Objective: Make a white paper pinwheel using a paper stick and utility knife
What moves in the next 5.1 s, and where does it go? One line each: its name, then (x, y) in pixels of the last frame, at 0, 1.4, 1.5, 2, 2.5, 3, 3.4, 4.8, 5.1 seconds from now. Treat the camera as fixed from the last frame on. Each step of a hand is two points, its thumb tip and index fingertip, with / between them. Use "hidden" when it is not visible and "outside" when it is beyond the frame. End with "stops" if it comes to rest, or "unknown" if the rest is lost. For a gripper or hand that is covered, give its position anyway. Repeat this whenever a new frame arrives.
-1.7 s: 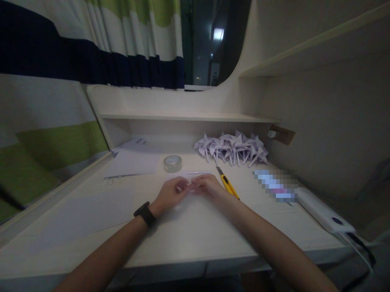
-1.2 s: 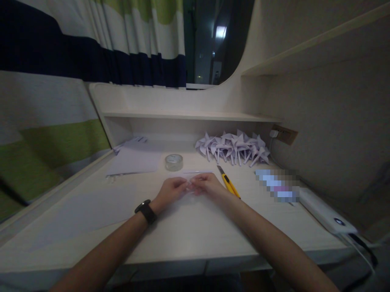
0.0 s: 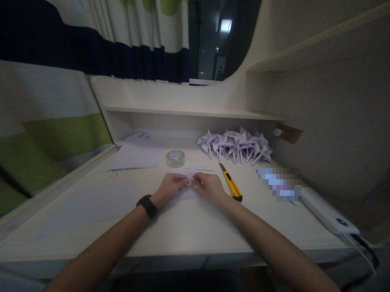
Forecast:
right hand: (195, 181)/(194, 180) (197, 184)/(195, 183) (197, 184)/(195, 183) (195, 182)/(196, 183) (192, 184)/(192, 181) (192, 188)/(192, 178) (193, 186)/(193, 173) (192, 182)/(194, 183) (191, 183)/(194, 182)

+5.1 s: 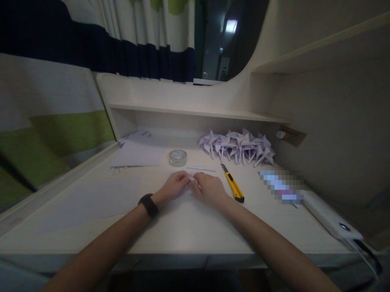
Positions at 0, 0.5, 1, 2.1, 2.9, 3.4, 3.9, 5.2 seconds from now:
white paper pinwheel: (190, 183) (191, 183) (191, 184) (192, 188) (188, 191) (188, 196) (192, 192) (191, 192)
left hand: (191, 178)/(189, 184) (193, 180)/(190, 187) (191, 181)/(189, 185) (193, 182)/(189, 188) (186, 184)/(187, 176) (189, 183)/(192, 181) (188, 180)/(190, 178) (190, 189)/(192, 180)
right hand: (193, 182)/(196, 182) (193, 184)/(196, 184) (194, 184)/(197, 184) (193, 187)/(194, 180) (196, 197)/(196, 190) (198, 201)/(192, 187) (202, 196)/(198, 188) (196, 196)/(196, 188)

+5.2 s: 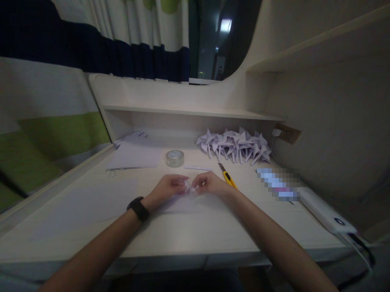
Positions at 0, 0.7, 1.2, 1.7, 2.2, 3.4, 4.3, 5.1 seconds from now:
white paper pinwheel: (188, 192) (189, 192) (189, 192) (188, 190) (187, 187) (188, 189) (187, 185) (186, 184)
left hand: (188, 189)/(189, 180) (188, 192)/(190, 183) (188, 193)/(190, 183) (187, 191)/(189, 178) (188, 187)/(187, 174) (186, 188)/(187, 176) (187, 183)/(186, 176) (167, 170)/(170, 167)
right hand: (194, 196)/(193, 188) (193, 196)/(193, 189) (192, 197)/(192, 190) (192, 194)/(191, 184) (191, 191)/(189, 181) (192, 189)/(192, 184) (188, 188)/(189, 182) (194, 184)/(193, 179)

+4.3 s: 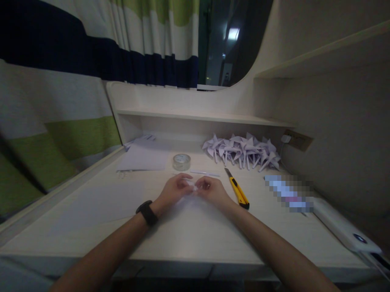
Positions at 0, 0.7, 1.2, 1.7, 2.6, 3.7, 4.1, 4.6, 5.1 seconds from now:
left hand: (194, 188)/(192, 180) (174, 173)/(177, 171) (188, 181)/(188, 183) (190, 184)/(189, 190) (188, 179)/(184, 176) (184, 179)/(187, 177) (187, 188)/(191, 189) (185, 187)/(188, 185) (185, 184)/(187, 180)
right hand: (194, 193)/(196, 187) (201, 189)/(199, 184) (198, 189)/(198, 185) (199, 188)/(199, 184) (204, 178)/(207, 175) (200, 182)/(203, 182) (201, 185)/(200, 185) (200, 185)/(199, 185) (200, 188)/(198, 187)

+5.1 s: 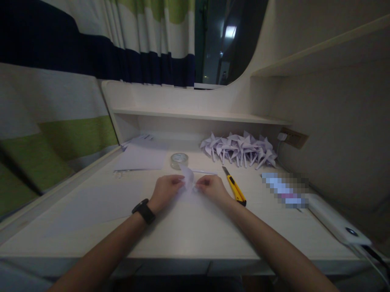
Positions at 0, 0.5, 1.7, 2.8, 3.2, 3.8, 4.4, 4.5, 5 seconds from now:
left hand: (183, 182)/(185, 179) (187, 185)/(186, 178) (189, 185)/(187, 177) stops

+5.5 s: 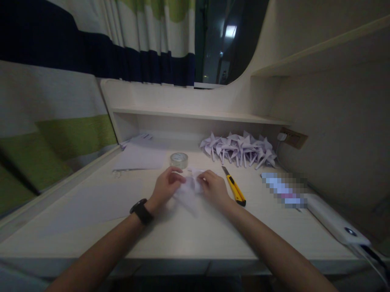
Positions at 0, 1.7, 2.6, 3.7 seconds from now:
white paper pinwheel: (191, 187) (198, 181) (197, 180) (195, 178)
left hand: (182, 184)/(183, 176) (193, 185)/(195, 186) stops

